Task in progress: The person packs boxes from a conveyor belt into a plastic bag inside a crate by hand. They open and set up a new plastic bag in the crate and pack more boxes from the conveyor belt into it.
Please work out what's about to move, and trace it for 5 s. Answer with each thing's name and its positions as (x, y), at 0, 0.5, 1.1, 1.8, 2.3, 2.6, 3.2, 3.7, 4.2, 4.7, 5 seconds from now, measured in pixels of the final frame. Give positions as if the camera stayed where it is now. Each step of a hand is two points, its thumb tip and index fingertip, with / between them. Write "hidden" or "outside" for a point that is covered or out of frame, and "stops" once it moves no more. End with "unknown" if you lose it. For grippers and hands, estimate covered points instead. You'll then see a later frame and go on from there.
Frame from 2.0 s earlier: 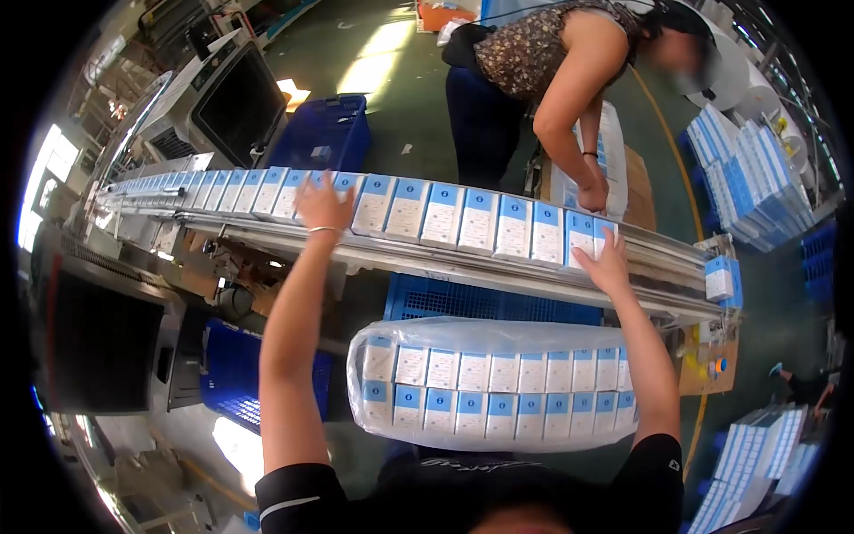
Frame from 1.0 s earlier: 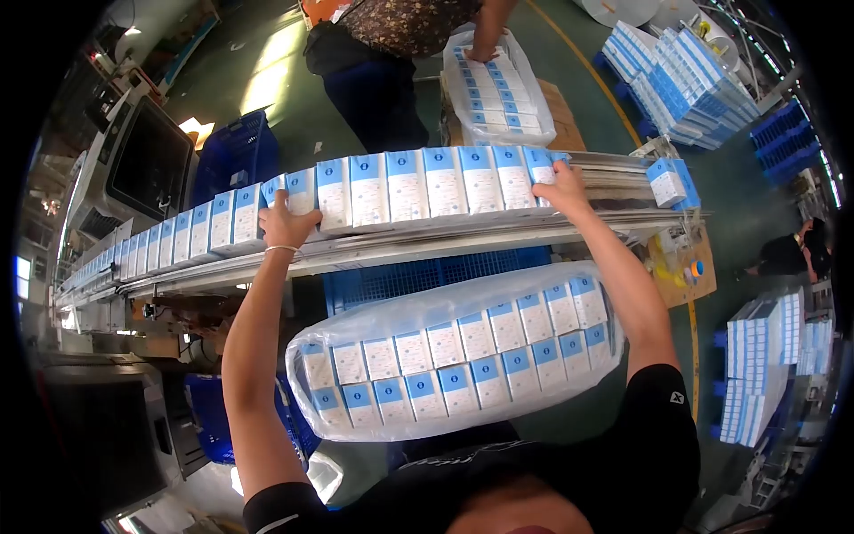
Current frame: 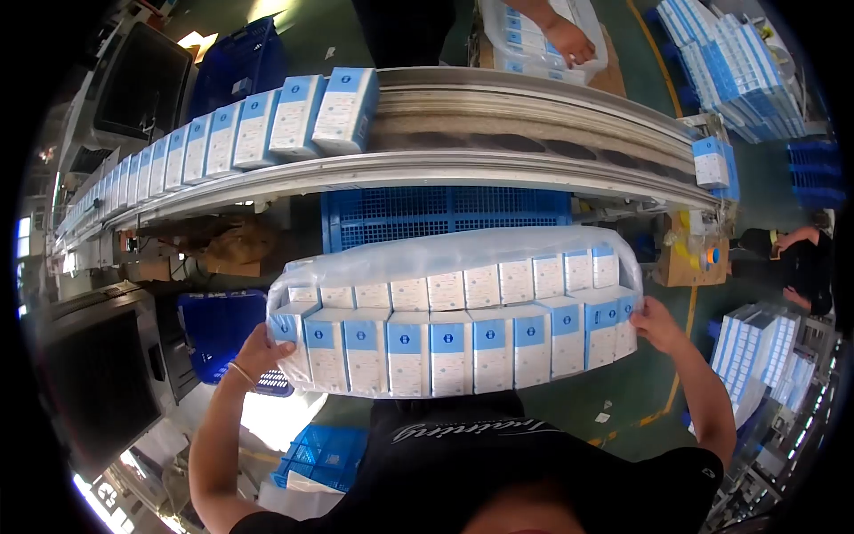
row of blue and white boxes: (194, 151) (194, 151) (194, 151) (294, 122) (414, 107) (433, 108) (475, 254) (465, 279) (463, 276) (442, 274) (442, 274)
left hand: (295, 343)/(287, 329) (325, 280)/(325, 247) (166, 163)/(150, 175) (185, 150)/(163, 152) (299, 143)/(262, 110) (320, 136)/(284, 102) (284, 268)/(229, 223) (256, 224)/(275, 246) (278, 253)/(290, 269) (217, 285)/(207, 279) (280, 404)/(274, 395)
right hand: (630, 315)/(629, 302) (466, 301)/(452, 286) (388, 119)/(451, 68) (505, 115)/(521, 89) (576, 134)/(602, 107) (584, 133)/(605, 111) (644, 251)/(678, 216) (639, 228)/(623, 244) (624, 236)/(617, 280) (653, 258)/(665, 259) (632, 369)/(636, 361)

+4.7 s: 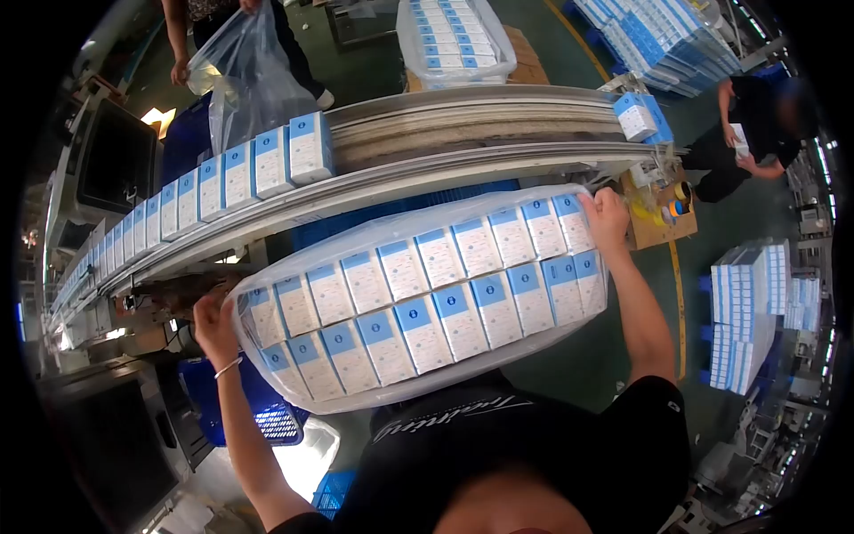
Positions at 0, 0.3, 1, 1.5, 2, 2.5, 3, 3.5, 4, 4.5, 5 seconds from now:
row of blue and white boxes: (194, 198) (194, 198) (194, 198) (194, 198) (277, 160) (352, 136) (374, 119) (446, 368) (429, 350) (431, 345) (429, 362)
left hand: (222, 302)/(213, 300) (289, 404)/(283, 399) (205, 375)/(207, 391) (182, 207)/(172, 188) (194, 195)/(181, 192) (265, 164)/(230, 149) (252, 162)/(219, 144) (300, 413)/(257, 373) (254, 382)/(251, 377) (244, 395)/(209, 370) (300, 382)/(313, 327)
right hand: (585, 200)/(596, 198) (602, 301)/(604, 295) (612, 252)/(620, 246) (373, 144)/(417, 105) (442, 121)/(444, 98) (482, 118)/(510, 89) (505, 108)/(523, 84) (589, 335)/(607, 291) (615, 289)/(610, 280) (625, 300)/(629, 273) (396, 372)/(362, 328)

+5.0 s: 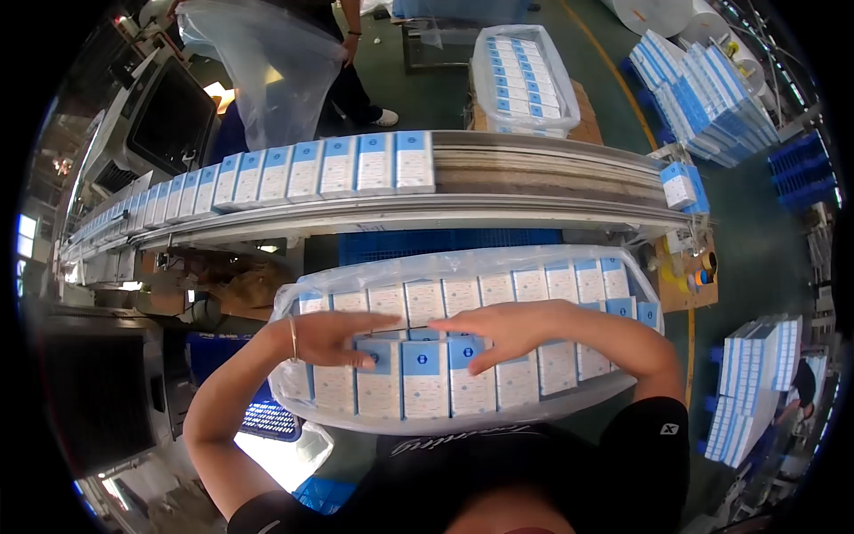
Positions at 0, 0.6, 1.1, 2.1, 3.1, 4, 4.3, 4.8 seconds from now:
row of blue and white boxes: (472, 375) (462, 360) stops
row of blue and white boxes: (260, 178) (260, 178) (260, 178) (447, 145) (516, 278) (505, 290) (496, 294) (425, 317)
clear plastic bag: (464, 336) (464, 336) (464, 336) (464, 336) (464, 336) (482, 334) (481, 328) (452, 344)
left hand: (376, 364)/(396, 316) (279, 223)/(280, 207) (234, 166)/(220, 163) (348, 182)/(313, 155) (343, 315)/(313, 269) (349, 302)/(311, 258) (354, 309)/(313, 264) (278, 280)/(265, 256)
right hand: (471, 366)/(442, 326) (605, 307)/(610, 309) (501, 161)/(520, 144) (556, 171)/(578, 151) (614, 282)/(625, 245) (625, 239)/(627, 247) (636, 253)/(638, 248) (314, 265)/(313, 227)

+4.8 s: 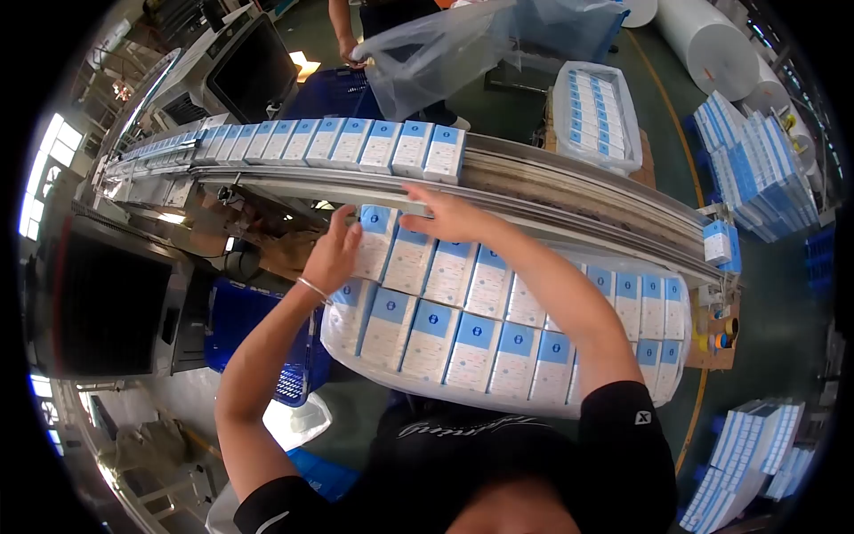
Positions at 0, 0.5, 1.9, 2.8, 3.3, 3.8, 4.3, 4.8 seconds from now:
clear plastic bag: (504, 327) (488, 321) (536, 332) (561, 419) (576, 465) (688, 476) (645, 460) (645, 460)
left hand: (362, 231)/(352, 208) (343, 271)/(339, 268) (323, 241)/(313, 252) outside outside (693, 469)/(689, 461) outside unknown
right hand: (403, 225)/(406, 195) (377, 242)/(390, 218) (680, 321)/(680, 327) (733, 343)/(733, 339) (717, 432)/(722, 429) (730, 509)/(731, 508) unknown

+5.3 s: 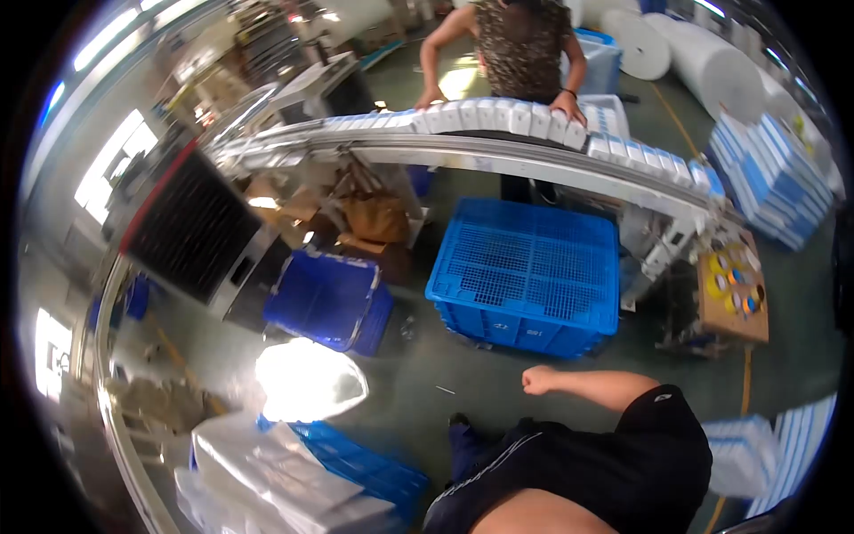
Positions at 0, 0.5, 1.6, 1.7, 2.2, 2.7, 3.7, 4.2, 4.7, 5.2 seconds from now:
row of blue and white boxes: (643, 159) (643, 159) (643, 159) (643, 159) (643, 159) (643, 159) (643, 159) (650, 186) (588, 159) (515, 146)
clear plastic bag: (267, 478) (391, 291) (494, 258) (499, 257) (515, 244) (504, 279) (509, 270) stops
left hand: (224, 456)/(232, 462) (463, 222)/(472, 232) (390, 220)/(386, 222) (402, 207)/(398, 219) (454, 188)/(451, 173) (470, 257)/(479, 249) (479, 252)/(473, 246) (615, 151)/(622, 135) (576, 149)/(580, 132) (539, 134)/(542, 119)
right hand: (527, 393)/(528, 389) (550, 372)/(550, 373) (590, 202)/(602, 211) (596, 216)/(607, 226) (579, 220)/(587, 212) (543, 253)/(542, 246) (557, 239)/(556, 238) (689, 161)/(709, 167) (630, 148)/(635, 148) (557, 134)/(581, 135)

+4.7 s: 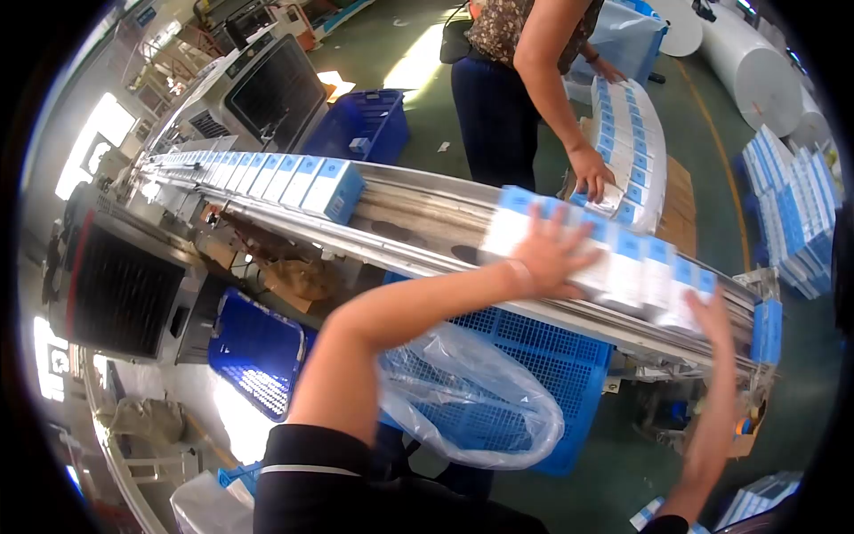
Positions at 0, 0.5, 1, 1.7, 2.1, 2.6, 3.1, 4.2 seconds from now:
row of blue and white boxes: (600, 260) (465, 221) (433, 211) (493, 227) (541, 223) (439, 402) (465, 408) (437, 391)
left hand: (578, 300)/(599, 252) (496, 267)/(515, 214) (314, 175)/(298, 156) (389, 210)/(372, 172) (412, 205)/(392, 166) (363, 370)/(350, 338) (384, 375)/(378, 348) (382, 370)/(372, 350)
right hand: (687, 293)/(694, 283) (544, 255)/(601, 247) (583, 267)/(616, 250) (611, 283)/(643, 262) (675, 299)/(702, 284) (519, 436)/(545, 424) (536, 444)/(558, 433) (561, 422)/(575, 415)

